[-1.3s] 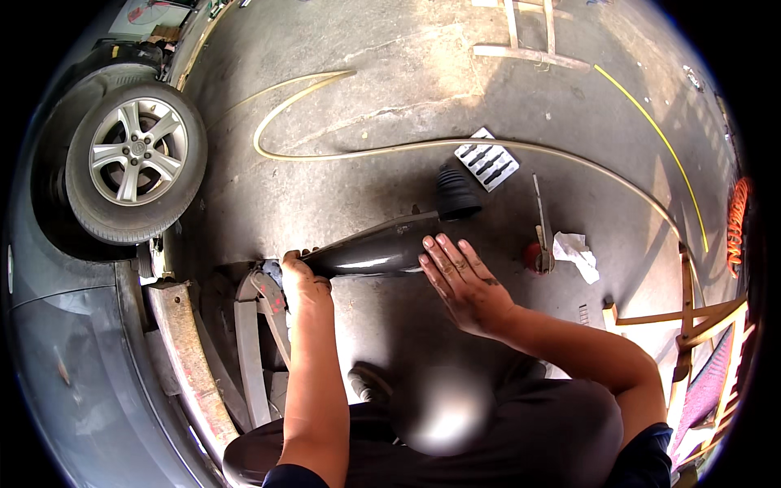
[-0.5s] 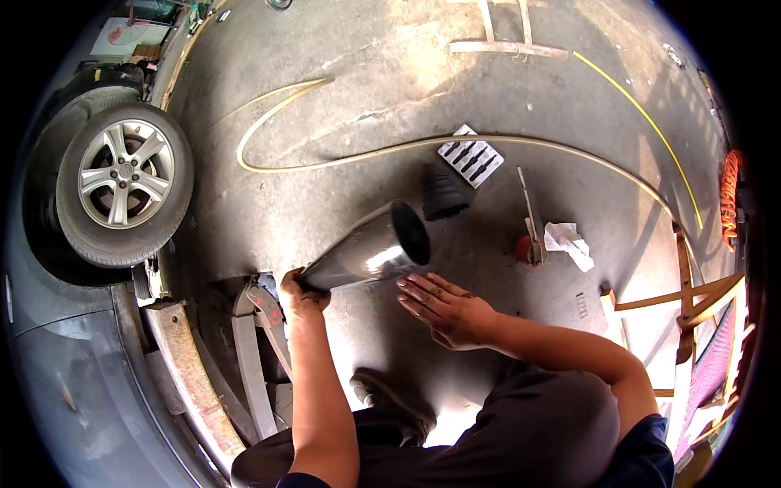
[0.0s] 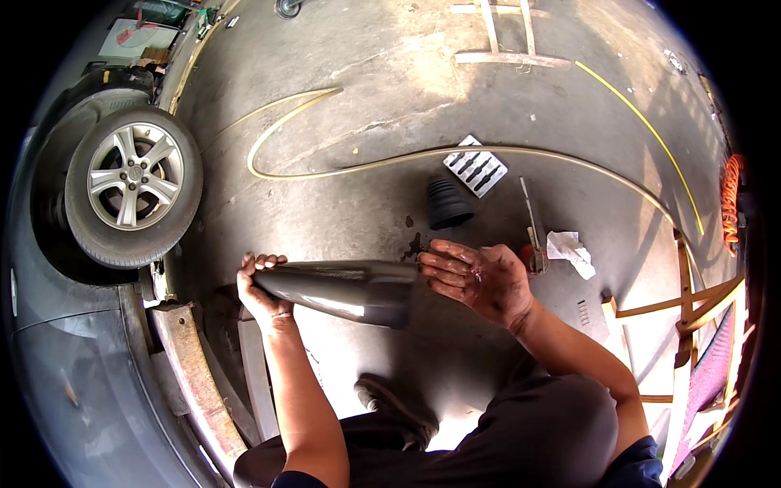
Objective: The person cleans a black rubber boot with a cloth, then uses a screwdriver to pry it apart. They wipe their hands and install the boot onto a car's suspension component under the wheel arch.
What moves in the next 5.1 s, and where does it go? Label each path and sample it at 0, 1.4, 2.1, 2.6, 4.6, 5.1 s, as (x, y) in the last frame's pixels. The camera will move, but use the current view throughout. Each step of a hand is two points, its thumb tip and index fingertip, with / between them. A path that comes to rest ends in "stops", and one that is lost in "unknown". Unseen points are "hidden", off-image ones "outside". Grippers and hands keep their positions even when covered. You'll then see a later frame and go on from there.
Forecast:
glossy black plastic cone: (344, 290) (377, 275) (377, 291) (397, 291) (367, 289) (367, 289)
white wiping cloth: (570, 253) (570, 253) (570, 253) (570, 253) (164, 223) (250, 246)
left hand: (250, 265)/(251, 262) (316, 245)/(306, 244) (320, 239)/(330, 226) (343, 230)/(350, 236) (191, 170)/(245, 186) (176, 241)/(251, 183)
right hand: (485, 250)/(435, 244) (403, 311)/(400, 246) (437, 332)/(409, 287) (396, 315)/(398, 282) (126, 209)/(209, 213) (268, 242)/(234, 220)

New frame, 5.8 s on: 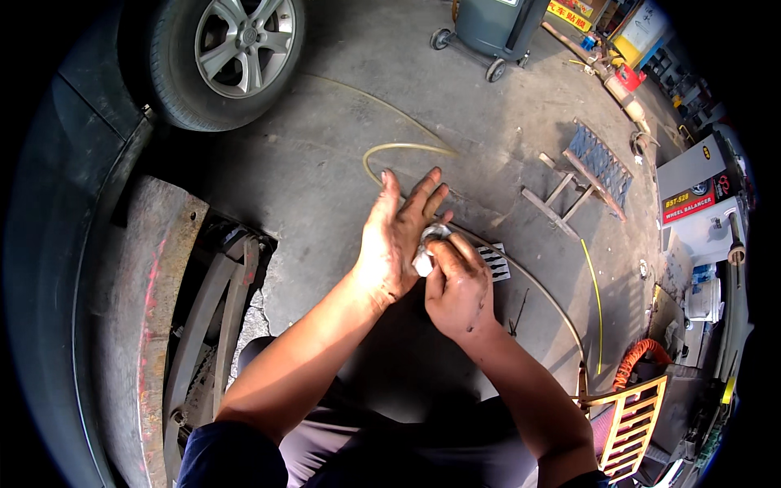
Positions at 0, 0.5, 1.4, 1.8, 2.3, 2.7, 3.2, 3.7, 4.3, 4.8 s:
white wiping cloth: (428, 249) (412, 282) (464, 257) (410, 289) (424, 298) (473, 265) (469, 254) (446, 280) (449, 226) (431, 259)
left hand: (379, 171)/(442, 177) (381, 171)/(411, 147) (353, 158)/(439, 153) (386, 172)/(425, 151) (448, 220)/(435, 150) (469, 232)/(448, 158) (477, 256)/(493, 213) (453, 267)/(483, 207) (432, 234)/(465, 214) (417, 254)/(401, 207)
right hand: (440, 263)/(434, 240) (415, 287)/(414, 274) (473, 261)/(471, 240) (426, 293)/(424, 280) (441, 290)/(431, 275) (498, 269)/(484, 247) (500, 253)/(481, 242) (473, 280)/(459, 269) (506, 245)/(495, 222) (478, 285)/(471, 256)

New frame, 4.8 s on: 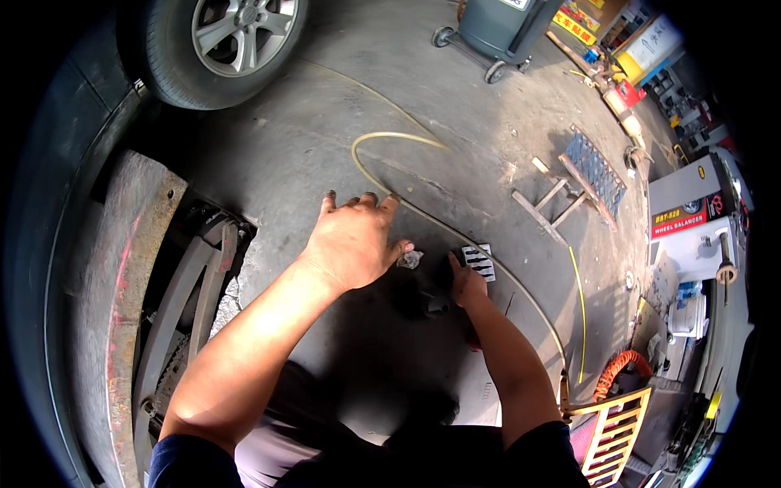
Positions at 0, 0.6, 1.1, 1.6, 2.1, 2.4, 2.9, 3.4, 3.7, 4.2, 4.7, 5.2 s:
black ribbed rubber boot: (453, 267) (488, 315) (463, 311) (447, 309) (452, 308) (455, 314) (447, 316) (441, 329) (422, 337) (412, 341) (417, 342) (409, 347)
left hand: (406, 245)/(392, 194) (475, 287)/(464, 275) (465, 309)/(454, 294) (452, 277)/(446, 294) (453, 277)/(451, 303) (451, 280)/(452, 305) (447, 295)/(442, 311) (443, 301)/(451, 349) (443, 309)/(434, 355) (433, 305)/(433, 355) (428, 329)/(433, 357) (425, 334)/(414, 356)
right hand: (465, 285)/(459, 255) (506, 310)/(497, 307) (479, 312)/(482, 313) (469, 318)/(469, 318) (473, 315)/(474, 319) (463, 323)/(467, 327) (452, 326)/(456, 332) (434, 330)/(437, 338) (425, 340)/(425, 347) (396, 360)/(399, 372) (406, 350)/(413, 352) (414, 345)/(412, 347)

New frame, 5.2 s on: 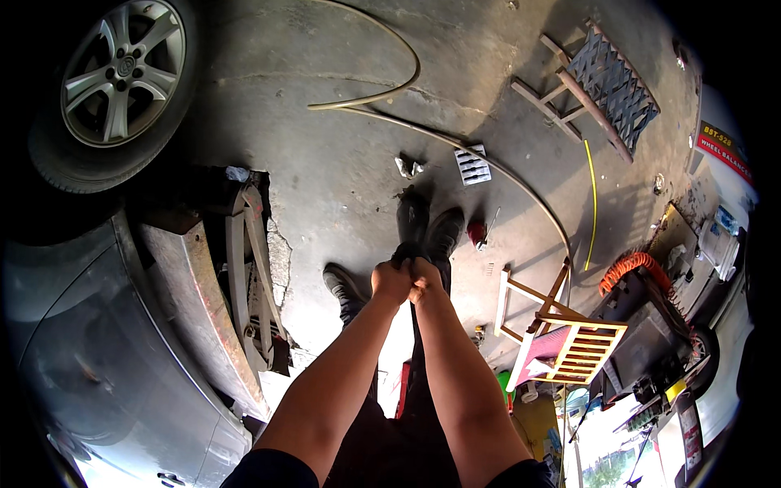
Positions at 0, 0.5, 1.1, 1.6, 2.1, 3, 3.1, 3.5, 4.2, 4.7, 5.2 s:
glossy black plastic cone: (412, 220) (412, 220) (412, 220) (412, 220) (412, 220) (433, 170) (484, 21) hidden hidden hidden hidden
black ribbed rubber boot: (408, 255) (408, 254) (412, 230) (409, 225) (409, 215) (439, 175) (480, 96) hidden hidden hidden hidden
left hand: (408, 260)/(405, 273) (406, 258)/(412, 266) (405, 232)/(421, 245) (404, 224)/(419, 239) (401, 224)/(418, 238) (409, 269)/(422, 182) (407, 363)/(436, 109) unknown
right hand: (407, 260)/(404, 264) (405, 256)/(398, 263) (411, 232)/(399, 245) (415, 222)/(399, 233) (414, 224)/(397, 235) (426, 273)/(443, 173) (450, 368)/(493, 83) unknown

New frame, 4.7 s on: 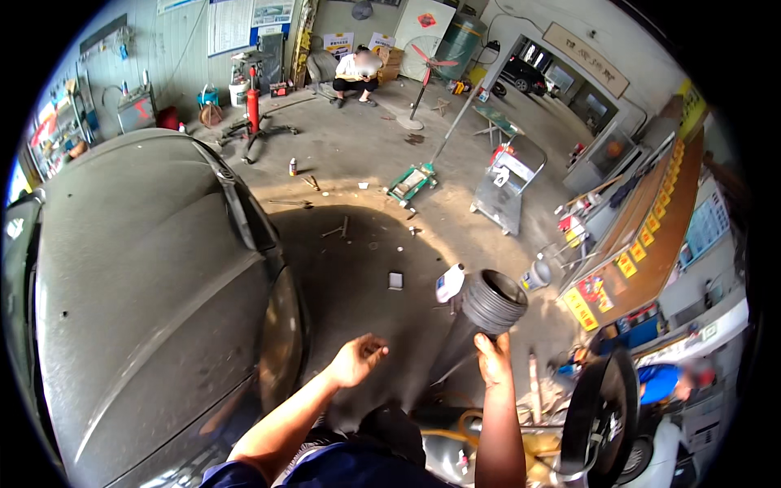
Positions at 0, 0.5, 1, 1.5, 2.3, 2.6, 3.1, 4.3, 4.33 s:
glossy black plastic cone: (464, 339) (506, 192) (416, 106) (338, 74) (194, 69) (152, 92) (113, 130) (126, 201) (127, 201)
black ribbed rubber boot: (493, 303) (528, 174) (434, 94) (345, 68) (192, 62) (146, 87) (104, 136) (128, 196) (128, 197)
brake disc and steering knuckle assembly: hidden hidden hidden hidden (111, 195) (111, 195) (111, 195) (117, 225) (117, 225)
left hand: (386, 352)/(384, 347) (344, 214)/(342, 217) (292, 164)/(290, 169) (263, 106)/(259, 112) (181, 119)/(181, 125) (157, 133)/(158, 139) (142, 169)/(145, 170) (136, 224)/(133, 233) (136, 224)/(133, 233)
right hand: (479, 340)/(488, 317) (519, 193)/(526, 193) (431, 105)/(431, 104) (343, 75)/(348, 73) (199, 65)/(195, 67) (155, 87)/(150, 91) (113, 128)/(108, 139) (129, 191)/(130, 205) (129, 191)/(131, 205)

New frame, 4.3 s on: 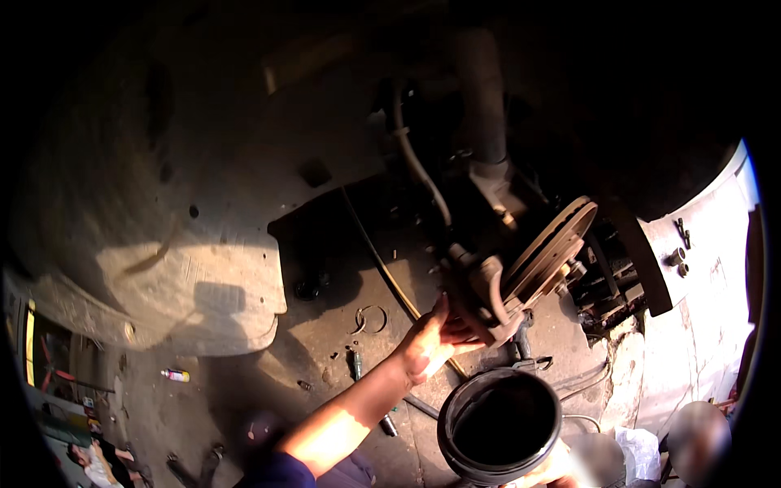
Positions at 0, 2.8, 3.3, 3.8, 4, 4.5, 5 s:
glossy black plastic cone: (500, 427) (427, 383) (421, 360) (396, 319) (382, 319) (387, 310) (406, 306)
black ribbed rubber boot: (500, 470) (420, 321) (414, 291) (407, 265) (397, 257) (404, 230) (420, 228)
left hand: (436, 295)/(478, 307) (397, 258)/(433, 265) (405, 230)/(433, 239) (377, 224)/(418, 232) (364, 216)/(391, 221) (364, 229)/(386, 225) (375, 232)/(412, 229)
right hand: outside/(487, 425) (410, 363)/(427, 341) (401, 329)/(422, 336) (390, 288)/(417, 260) (376, 284)/(400, 256) (378, 246)/(416, 247) (407, 246)/(413, 250)

